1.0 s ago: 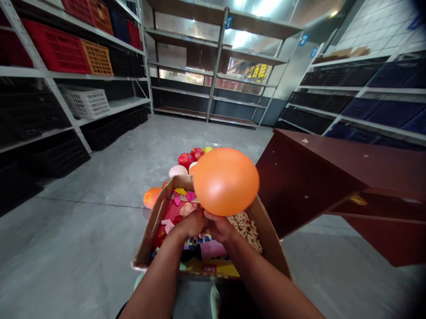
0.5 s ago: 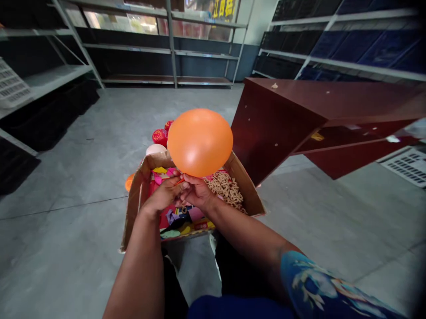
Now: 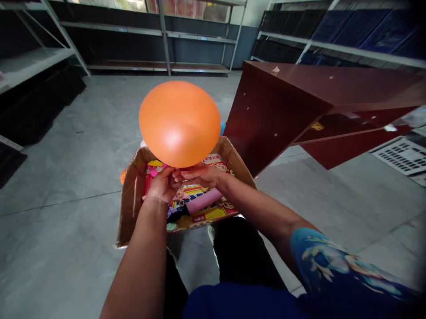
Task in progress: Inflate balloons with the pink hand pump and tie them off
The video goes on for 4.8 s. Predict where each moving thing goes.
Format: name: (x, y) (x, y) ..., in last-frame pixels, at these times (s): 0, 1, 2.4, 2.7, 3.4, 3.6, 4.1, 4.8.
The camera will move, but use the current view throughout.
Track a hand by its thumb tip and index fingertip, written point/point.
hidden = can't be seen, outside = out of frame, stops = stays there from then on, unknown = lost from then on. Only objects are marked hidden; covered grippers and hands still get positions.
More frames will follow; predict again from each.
orange balloon: (180, 124) (152, 126) hidden (175, 139) (186, 145) (185, 142) (184, 146) (170, 140)
crinkled tan string: (223, 170) (215, 184) (204, 194) (197, 187) (201, 206) (200, 207) (200, 201) (191, 208)
left hand: (177, 166)/(173, 170) (161, 160)/(163, 163) unknown
right hand: (183, 177)/(181, 170) (221, 152)/(223, 154) (196, 173)/(194, 172) (177, 181)/(174, 173) (185, 171)/(186, 173) (184, 172)/(185, 174) (188, 170)/(190, 168) (180, 171)/(186, 182)

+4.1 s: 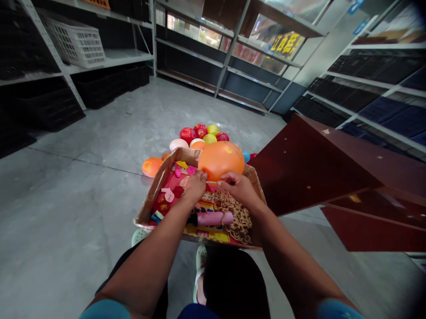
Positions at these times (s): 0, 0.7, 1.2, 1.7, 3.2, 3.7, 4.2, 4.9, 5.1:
orange balloon: (222, 160) (215, 151) (227, 150) (216, 149) (207, 158) (204, 157) (213, 152) (208, 147) (214, 141)
crinkled tan string: (234, 215) (233, 218) (236, 203) (232, 212) (225, 212) (226, 212) (227, 210) (224, 211) (223, 209)
right hand: (220, 182)/(221, 182) (219, 181)/(218, 193) unknown

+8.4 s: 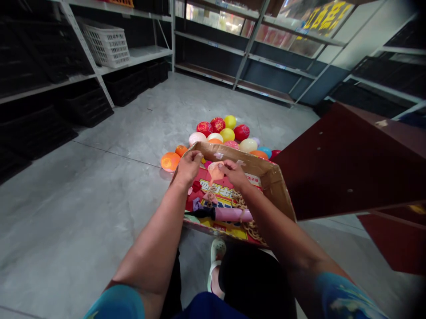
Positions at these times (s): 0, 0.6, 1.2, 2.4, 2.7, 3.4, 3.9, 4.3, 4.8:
peach balloon: (216, 170) (227, 173) (201, 162) (185, 156) (187, 160) (186, 163) (182, 141) (181, 148) (161, 144)
pink hand pump: (224, 214) (224, 214) (233, 199) (228, 189) (227, 192) (227, 196) (233, 199) (224, 192) (228, 198)
left hand: (203, 153)/(204, 155) (233, 179)/(226, 179) (207, 156)/(205, 156) (199, 154)/(198, 153) (201, 151)/(199, 155) (197, 152)/(201, 155) (199, 148)/(205, 151) (200, 146)/(204, 160) (186, 144)/(184, 156)
right hand: (219, 166)/(220, 169) (233, 172)/(230, 170) (240, 215)/(237, 202) (233, 206)/(233, 190) (232, 209)/(236, 196) (238, 219)/(237, 197) (241, 221)/(242, 207) (232, 212)/(233, 201) (241, 218)/(237, 204)

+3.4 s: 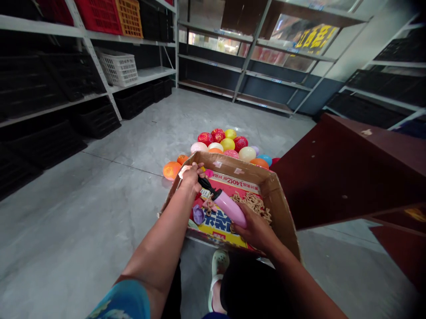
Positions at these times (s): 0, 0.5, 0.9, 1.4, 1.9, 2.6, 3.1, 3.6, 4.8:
peach balloon: (184, 171) (181, 151) (180, 158) (163, 154) (162, 154) (189, 151) (172, 160) (172, 152) (184, 158)
pink hand pump: (224, 203) (231, 206) (222, 199) (226, 205) (226, 203) (226, 199) (227, 205) (233, 210) (236, 210)
left hand: (196, 161)/(200, 163) (197, 157)/(203, 160) (198, 155)/(201, 168) (185, 154)/(183, 165) (190, 155)/(186, 167) (215, 174)/(214, 164) (206, 177)/(202, 174) (212, 181)/(205, 176) (212, 175)/(207, 174)
right hand: (236, 226)/(234, 204) (239, 228)/(240, 214) (230, 219)/(231, 208) (239, 226)/(236, 211) unknown

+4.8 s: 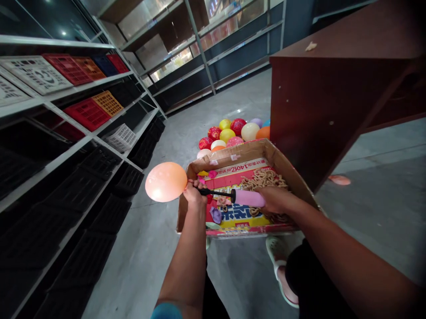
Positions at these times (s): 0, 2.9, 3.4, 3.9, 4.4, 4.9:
peach balloon: (166, 182) (126, 209) (101, 230) (109, 231) (80, 266) (54, 270)
pink hand pump: (240, 197) (231, 218) (243, 224) (224, 237) (226, 253) (235, 272)
left hand: (197, 180)/(193, 182) (178, 205)/(176, 210) (162, 219)/(158, 224) (168, 227)/(164, 232) (159, 259)/(154, 263) (156, 268)/(151, 270)
right hand: (263, 211)/(255, 199) (258, 246)/(244, 217) (286, 256)/(269, 226) (254, 274)/(236, 237) (260, 296)/(240, 250) outside/(255, 282)

